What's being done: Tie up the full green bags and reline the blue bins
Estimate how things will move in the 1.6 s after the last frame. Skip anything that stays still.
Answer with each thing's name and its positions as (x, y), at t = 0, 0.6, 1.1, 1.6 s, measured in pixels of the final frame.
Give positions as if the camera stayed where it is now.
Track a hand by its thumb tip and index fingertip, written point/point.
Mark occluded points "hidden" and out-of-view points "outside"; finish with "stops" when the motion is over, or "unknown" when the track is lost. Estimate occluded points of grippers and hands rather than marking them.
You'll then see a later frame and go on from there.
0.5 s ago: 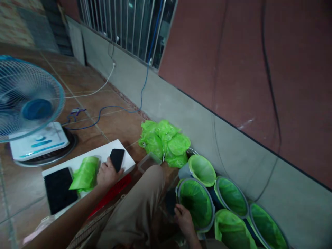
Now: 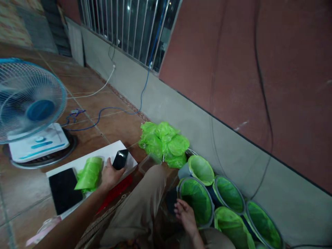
black smartphone: (120, 160) (168, 192) (166, 194) (169, 192)
left hand: (125, 167)/(109, 159) (164, 210)/(156, 175) (159, 190)/(169, 202) (164, 187)/(175, 206)
right hand: (177, 201)/(177, 200) (188, 191)/(169, 179) (195, 188)/(174, 184) (188, 195)/(176, 197)

